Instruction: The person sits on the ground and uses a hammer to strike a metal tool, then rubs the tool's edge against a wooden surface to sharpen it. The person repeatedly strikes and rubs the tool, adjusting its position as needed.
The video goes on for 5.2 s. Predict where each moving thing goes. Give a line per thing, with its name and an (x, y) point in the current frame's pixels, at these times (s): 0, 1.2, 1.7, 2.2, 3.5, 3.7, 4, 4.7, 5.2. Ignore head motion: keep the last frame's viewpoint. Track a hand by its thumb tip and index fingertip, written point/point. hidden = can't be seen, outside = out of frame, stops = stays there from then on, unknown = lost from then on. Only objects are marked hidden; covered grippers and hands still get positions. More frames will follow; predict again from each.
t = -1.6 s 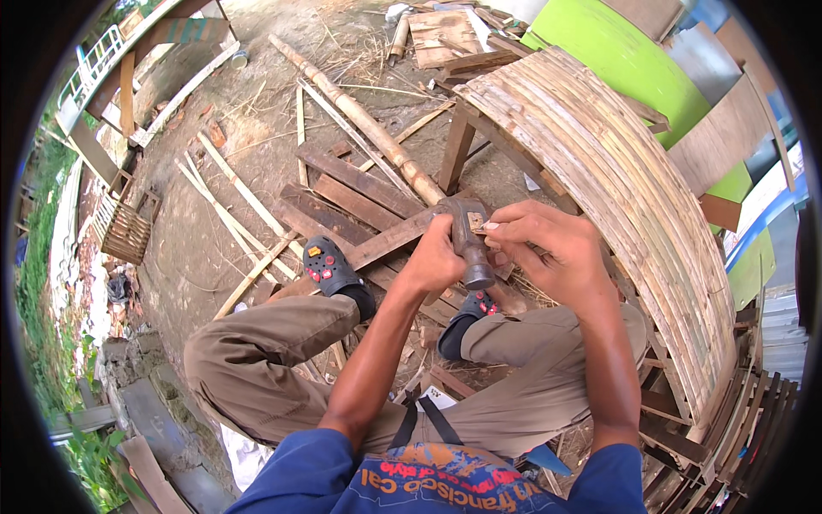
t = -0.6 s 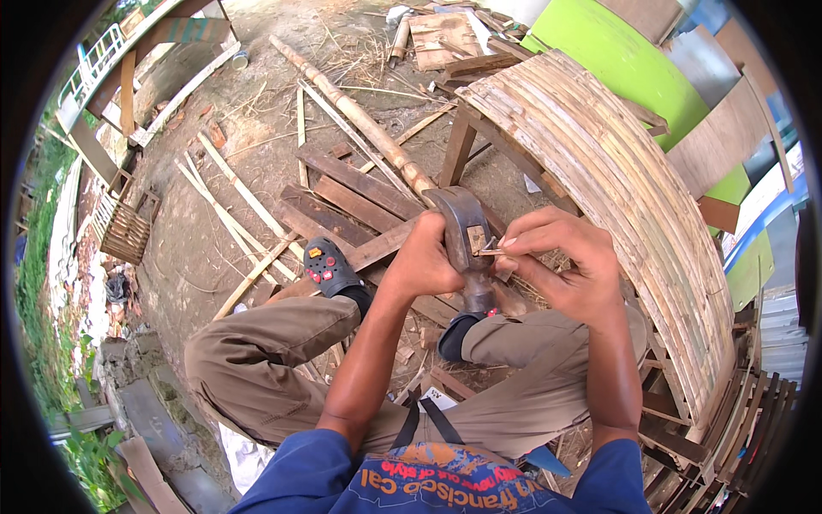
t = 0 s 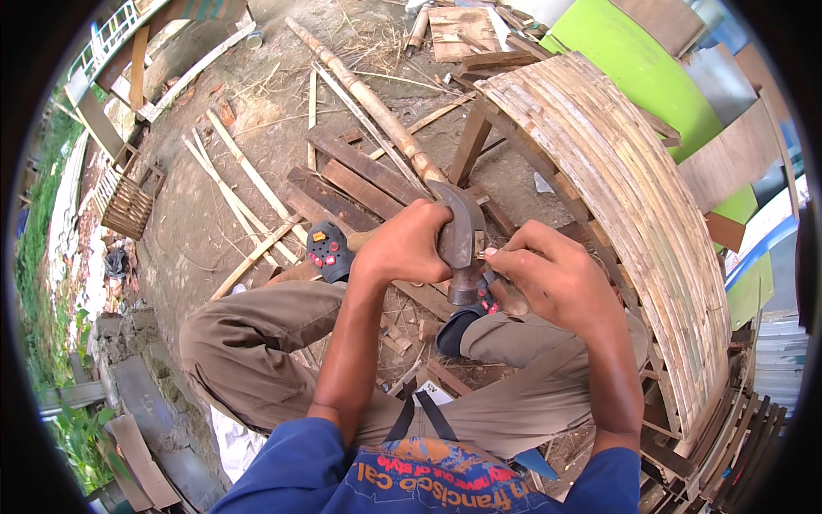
claw hammer with wooden handle: (459, 236) (455, 250) (460, 254) (461, 257) (407, 196) (393, 194) (389, 195) (413, 196) (418, 195)
machete with wooden handle: hidden hidden hidden hidden (473, 244) (461, 235) (463, 190) (490, 179) (452, 217)
small wooden wedge: (483, 256) (477, 256) hidden hidden (408, 179) (396, 178) (394, 181) (425, 188) (421, 187)
left hand: (451, 263)/(449, 237) (446, 274)/(450, 244) (450, 277)/(454, 250) (449, 279)/(457, 253) (441, 198)/(418, 191) (416, 191)/(399, 184) (415, 196)/(395, 179) (432, 207)/(421, 183) (440, 208)/(431, 194)
right hand: (514, 276)/(493, 255) (502, 275)/(491, 262) (496, 280)/(495, 265) (499, 279)/(491, 268) (484, 290)/(500, 279) (476, 278)/(489, 277) (484, 259)/(499, 241) (484, 252)/(497, 254) (450, 285)/(464, 280)

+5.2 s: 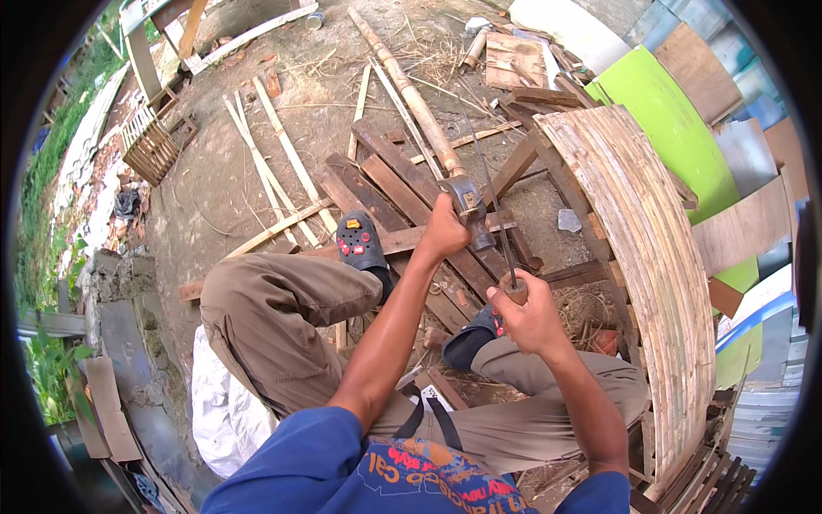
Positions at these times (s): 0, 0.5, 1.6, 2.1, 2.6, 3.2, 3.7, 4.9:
claw hammer with wooden handle: (469, 206) (494, 220) (506, 233) (489, 215) (500, 216) (509, 234) (514, 237) (465, 250)
machete with wooden handle: (501, 231) (545, 163) (543, 187) (544, 180) (551, 179) (621, 174) (615, 173) (503, 184)
left hand: (486, 222)/(481, 208) (505, 239)/(504, 223) (513, 255)/(510, 235) (502, 238)/(495, 227) (520, 234)/(510, 228) (538, 239)/(531, 215) (536, 234)/(527, 217) (489, 250)/(481, 234)
right hand: (487, 293)/(498, 291) (513, 237)/(526, 244) (516, 248)/(526, 250) (513, 251)/(525, 248) (522, 250)/(532, 247) (560, 234)/(565, 233) (558, 231)/(559, 235) (491, 237)/(499, 234)

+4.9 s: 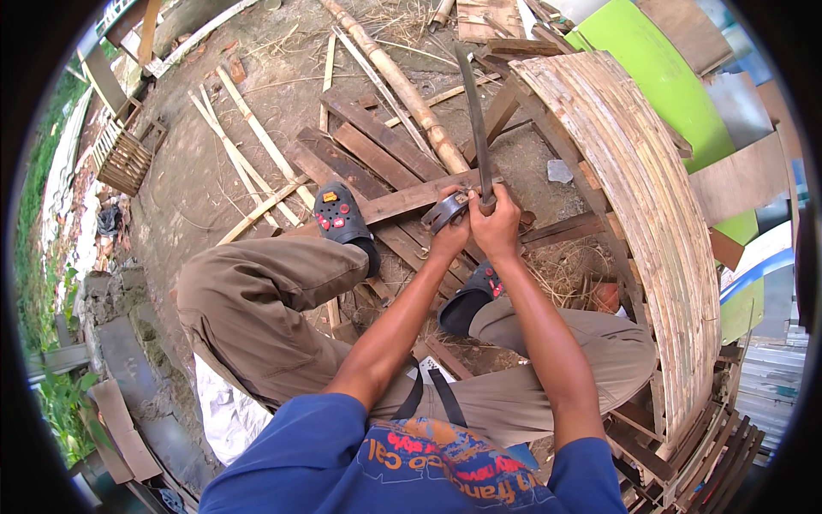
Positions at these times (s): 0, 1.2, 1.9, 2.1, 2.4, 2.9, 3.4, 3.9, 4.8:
claw hammer with wooden handle: (447, 211) (425, 218) (422, 209) (427, 212) (431, 207) (438, 198) (446, 188) (453, 192) (451, 210)
machete with wooden handle: (479, 136) (442, 158) (434, 161) (442, 161) (461, 157) (460, 152) (465, 162) (461, 168) (462, 170)
left hand: (473, 209)/(462, 192) (430, 238)/(428, 222) (442, 219)/(439, 203) (447, 221)/(446, 204) (456, 221)/(457, 203) (453, 215)/(452, 198) (437, 200)/(429, 191) (434, 199)/(424, 191) (432, 184)/(430, 181)
right hand: (473, 195)/(481, 190) (442, 210)/(451, 206) (445, 211)/(454, 204) (451, 210)/(460, 204) (459, 210)/(467, 205) (455, 206)/(462, 201) (455, 201)/(462, 201) (439, 192)/(447, 200) (442, 201)/(451, 209)

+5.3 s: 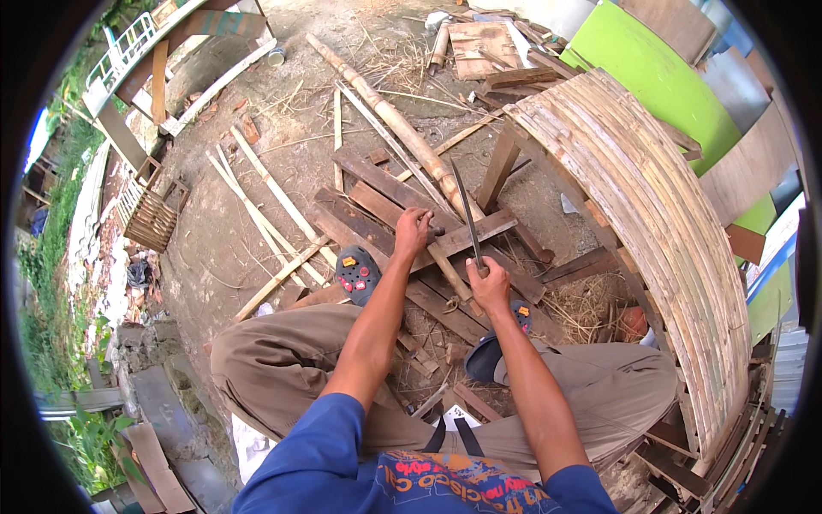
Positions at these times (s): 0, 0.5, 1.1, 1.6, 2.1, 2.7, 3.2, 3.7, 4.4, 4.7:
machete with wooden handle: (469, 222) (459, 159) (504, 166) (478, 193) (491, 212) (474, 187) (652, 123) (479, 191) (520, 134) (463, 215)
small wooden wedge: hidden (474, 189) (538, 200) (544, 204) (549, 207) (539, 199) (521, 195) (530, 201) (543, 209) (561, 226)
left hand: (427, 209)/(425, 207) (481, 181)/(489, 188) (537, 210)/(535, 225) (536, 211)/(537, 229) (541, 220)/(540, 230) (526, 218)/(531, 218) (515, 205)/(517, 220) (521, 218)/(524, 219) (537, 225)/(545, 232) (547, 248)/(551, 248)
right hand: (469, 260)/(476, 263) (511, 210)/(518, 190) (574, 219)/(584, 214) (550, 244)/(561, 228) (570, 235)/(579, 221) (554, 247)/(566, 233) (652, 193)/(651, 194) (564, 230)/(576, 222) (581, 243)/(600, 239) (552, 266)/(567, 242)

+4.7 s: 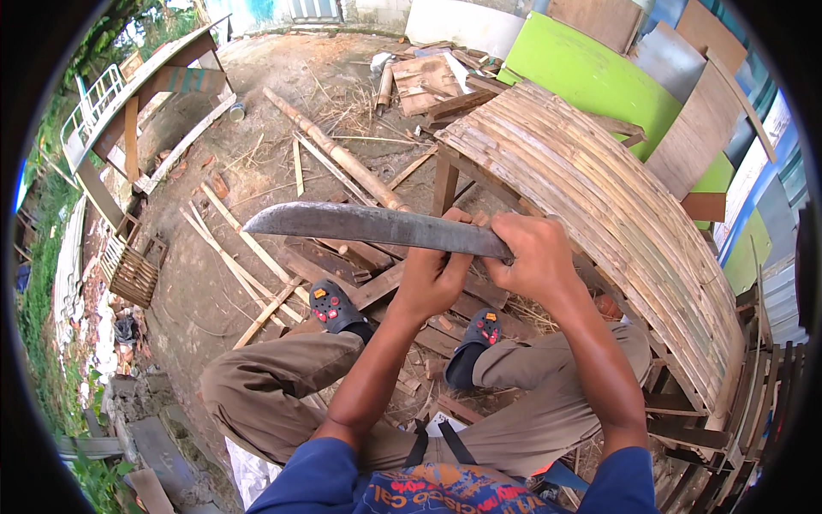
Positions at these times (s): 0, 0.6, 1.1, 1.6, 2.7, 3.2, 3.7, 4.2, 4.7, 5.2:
claw hammer with wooden handle: (478, 247) (478, 247) (478, 247) (478, 247) (355, 214) (395, 240) (395, 276) (418, 288) (419, 307) (428, 318)
machete with wooden handle: (398, 229) (428, 226) (569, 107) (522, 137) (458, 193) (460, 150) (422, 182) (415, 185) (369, 246) (376, 289)
small wooden wedge: (480, 220) (448, 204) (419, 191) (473, 219) hidden hidden (425, 274) (436, 268) hidden hidden
left hand: (471, 241)/(475, 240) (469, 232)/(476, 228) (415, 196)/(426, 207) (464, 219)/(474, 229) (366, 234)/(356, 243) (422, 250)/(419, 242) (415, 280)/(403, 274) (420, 313)/(421, 300) (414, 326)/(420, 309) (416, 342)/(435, 307)
right hand: (485, 258)/(492, 234) (506, 238)/(510, 219) (562, 173)/(564, 186) (483, 210)/(485, 211) (455, 240)/(456, 247) (459, 223)/(464, 227) (431, 267)/(444, 265) (442, 267)/(445, 259) (444, 287)/(447, 271) (457, 308)/(457, 295)

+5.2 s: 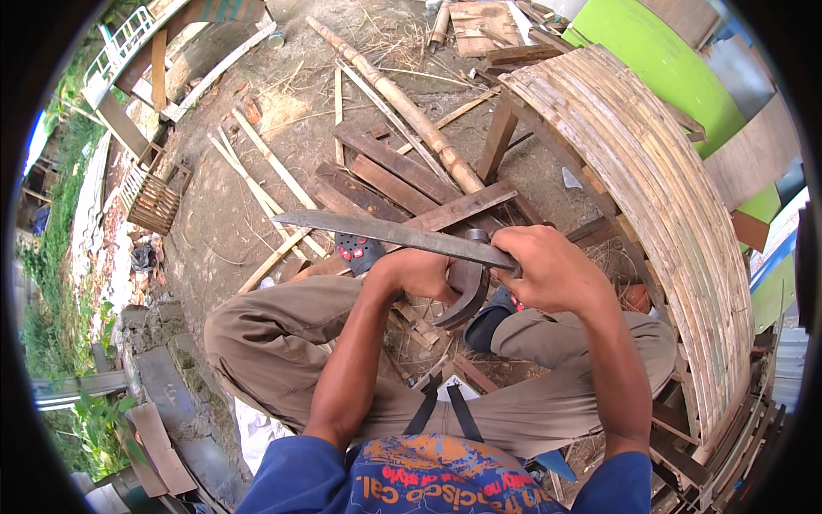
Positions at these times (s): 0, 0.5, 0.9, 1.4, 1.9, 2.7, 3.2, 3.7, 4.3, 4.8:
claw hammer with wooden handle: (467, 280) (470, 289) (465, 271) (465, 271) (465, 272) (453, 243) (440, 240) (449, 235) (458, 248) (433, 216)
machete with wooden handle: (414, 238) (413, 212) (488, 123) (488, 121) (465, 137) (468, 118) (448, 199) (478, 172) (453, 193) (521, 159)
left hand: (447, 302)/(474, 266) (463, 309)/(464, 295) (476, 307)/(466, 286) (482, 297)/(472, 286) (482, 298)/(477, 286) (478, 268)/(462, 255) (448, 258)/(443, 238) (448, 255)/(449, 238) (462, 264)/(465, 244) (443, 239)/(441, 212)
right hand: (502, 275)/(505, 260) (498, 268)/(502, 251) (490, 227)/(498, 225) (479, 226)/(489, 230) (473, 231)/(490, 235) (498, 210)/(520, 177) (523, 237)/(520, 207) (530, 233)/(531, 198) (517, 251)/(519, 211) (543, 227)/(563, 213)

